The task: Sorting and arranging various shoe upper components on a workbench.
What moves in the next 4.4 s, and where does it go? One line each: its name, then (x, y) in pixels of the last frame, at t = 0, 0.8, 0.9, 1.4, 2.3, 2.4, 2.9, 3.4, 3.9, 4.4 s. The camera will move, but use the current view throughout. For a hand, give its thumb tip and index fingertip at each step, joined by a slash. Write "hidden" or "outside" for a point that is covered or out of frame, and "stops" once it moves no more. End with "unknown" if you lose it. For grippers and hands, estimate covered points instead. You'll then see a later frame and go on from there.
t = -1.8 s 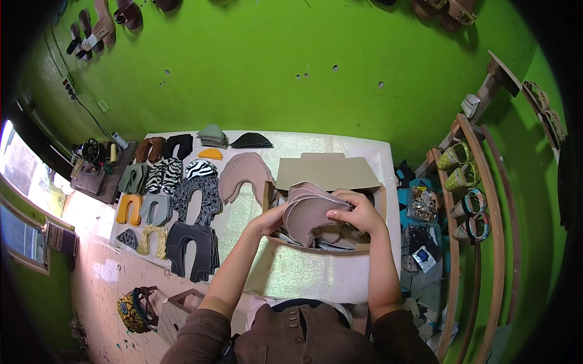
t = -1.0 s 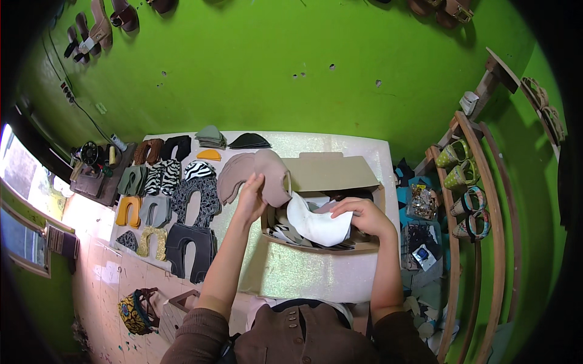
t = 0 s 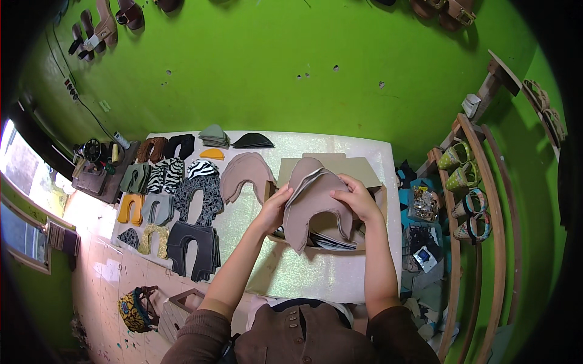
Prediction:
bunch of dusty-pink shoe uppers: (315, 193) (305, 204) (297, 203) (262, 192) (250, 168) (248, 168) (250, 164) (254, 165) (246, 167) (246, 167)
left hand: (291, 187)/(301, 180) (292, 207)/(295, 193) (285, 206)/(288, 193) (248, 200)/(251, 201) (235, 173)/(235, 170) (234, 173)/(234, 170) (246, 176)/(247, 164) (248, 174)/(249, 161) (248, 186)/(255, 173) (299, 209)/(305, 198)
right hand: (331, 194)/(328, 181) (321, 207)/(316, 188) (315, 209)/(309, 194) (279, 196)/(281, 189) (265, 173)/(269, 164) (265, 173)/(269, 164) (255, 173)/(261, 162) (256, 172)/(264, 161) (252, 190)/(251, 182) (315, 224)/(318, 214)

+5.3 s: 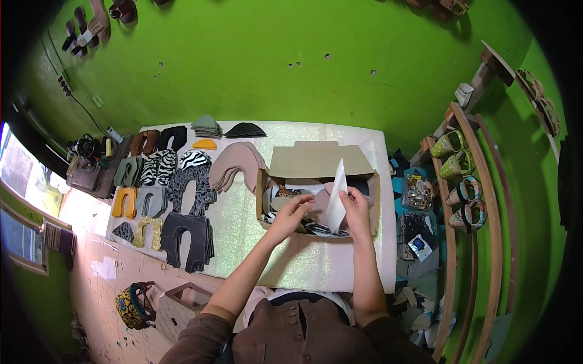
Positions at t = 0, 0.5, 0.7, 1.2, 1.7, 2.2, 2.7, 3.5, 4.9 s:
bunch of dusty-pink shoe uppers: (337, 197) (310, 178) (311, 177) (302, 177) (275, 164) (236, 154) stops
left hand: (307, 204)/(311, 196) (299, 189)/(301, 184) (293, 186)/(297, 184) (282, 192)/(291, 185) (246, 185)/(253, 176) (216, 173)/(221, 165) (222, 176)/(225, 168) (219, 171)/(219, 161) (289, 199)/(291, 193)
right hand: (340, 192)/(337, 191) (335, 192)/(326, 180) (331, 187)/(330, 167) (322, 186)/(319, 181) (299, 176)/(296, 167) (249, 165)/(247, 154) (257, 169)/(260, 161) (253, 169)/(253, 154) (330, 197)/(333, 186)

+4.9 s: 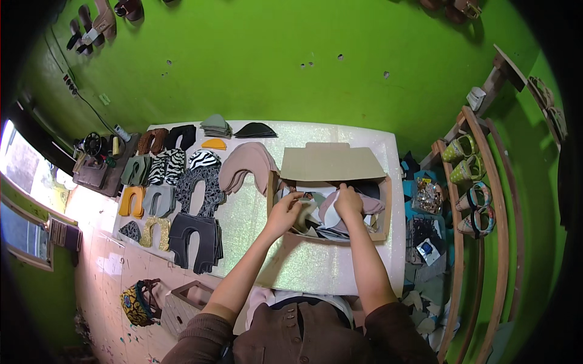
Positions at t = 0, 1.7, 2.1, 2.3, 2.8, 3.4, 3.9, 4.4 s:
bunch of dusty-pink shoe uppers: (333, 208) (319, 190) (313, 189) (308, 181) (293, 171) (311, 182) (315, 181) (313, 187)
left hand: (301, 201)/(302, 195) (298, 189)/(303, 188) (293, 182)/(303, 188) (288, 179)/(299, 182) (278, 172)/(291, 173) (290, 176)/(302, 180) (299, 177)/(313, 183) (301, 186)/(312, 187)
right hand: (341, 199)/(344, 188) (330, 186)/(333, 173) (328, 186)/(329, 174) (337, 179)/(338, 176) (346, 177)/(345, 172) (327, 168)/(325, 164) (328, 161)/(328, 158) (330, 183)/(322, 172)

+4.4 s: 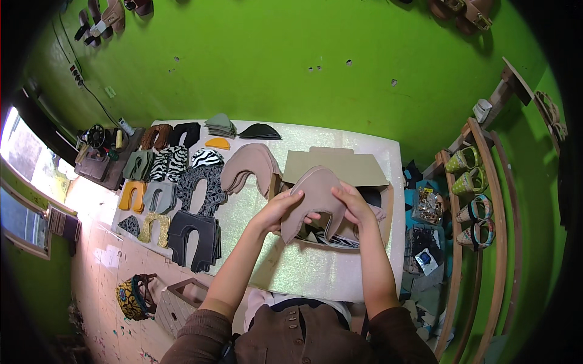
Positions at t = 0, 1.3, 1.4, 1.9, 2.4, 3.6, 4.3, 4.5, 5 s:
bunch of dusty-pink shoe uppers: (315, 193) (244, 159) (247, 158) stops
bunch of dusty-pink shoe uppers: hidden (343, 216) (343, 216) (343, 216) (343, 216) (343, 216) (351, 210) (342, 210) (319, 195)
left hand: (303, 191)/(313, 192) (232, 163)/(242, 159) (236, 161)/(246, 156) (239, 160)/(245, 152) (244, 171)/(241, 157) (284, 197)/(287, 184) (313, 215)/(319, 209) (321, 215)/(326, 210) (314, 201)/(314, 191)
right hand: (332, 189)/(325, 178) (260, 171)/(264, 160) (265, 169)/(270, 159) (269, 170)/(272, 160) (267, 181)/(279, 167) (285, 214)/(292, 208) (338, 218)/(341, 222) (346, 208)/(339, 209) (337, 204)/(328, 193)

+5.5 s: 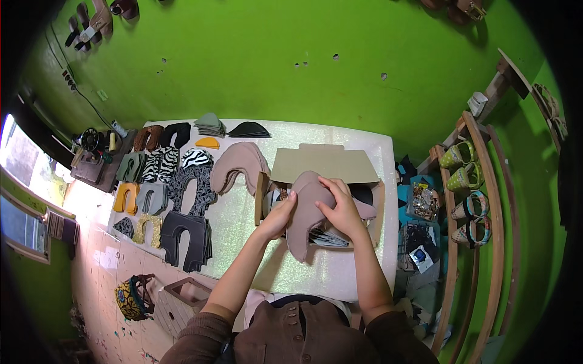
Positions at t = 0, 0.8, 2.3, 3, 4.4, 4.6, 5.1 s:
bunch of dusty-pink shoe uppers: (309, 202) (292, 185) (312, 196) (301, 185) (291, 186) (312, 198) (305, 199)
left hand: (293, 191)/(304, 198) (276, 179)/(290, 183) (298, 188)/(311, 195) (287, 182)/(298, 183) (275, 179)/(292, 179) (287, 184)/(302, 185) (288, 189)/(309, 195)
right hand: (321, 202)/(321, 184) (356, 222)/(350, 214) (331, 179)/(330, 172) (343, 202)/(336, 196) (336, 211)/(332, 207) (328, 195)/(327, 186) (324, 184)/(322, 177)

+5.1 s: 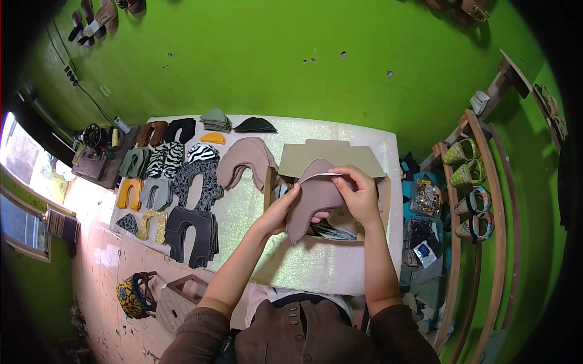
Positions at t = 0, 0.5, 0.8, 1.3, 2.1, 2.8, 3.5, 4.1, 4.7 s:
bunch of dusty-pink shoe uppers: (316, 193) (283, 189) (248, 176) (240, 171) (249, 151) stops
dusty-pink shoe upper: hidden (354, 209) (354, 209) (354, 209) (354, 209) (354, 209) (351, 203) (342, 185) (318, 180)
left hand: (299, 183)/(318, 189) (264, 189)/(279, 194) (230, 175)/(243, 180) (225, 170)/(236, 173) (230, 144)/(238, 143) (292, 176)/(296, 167) (323, 206)/(325, 209) (328, 193)/(327, 186) (301, 178)/(296, 165)
right hand: (335, 178)/(333, 172) (299, 188)/(297, 173) (261, 187)/(259, 178) (253, 182)/(259, 172) (265, 169)/(268, 151) (303, 186)/(301, 181) (334, 216)/(338, 206) (364, 193)/(360, 190) (376, 190)/(371, 186)

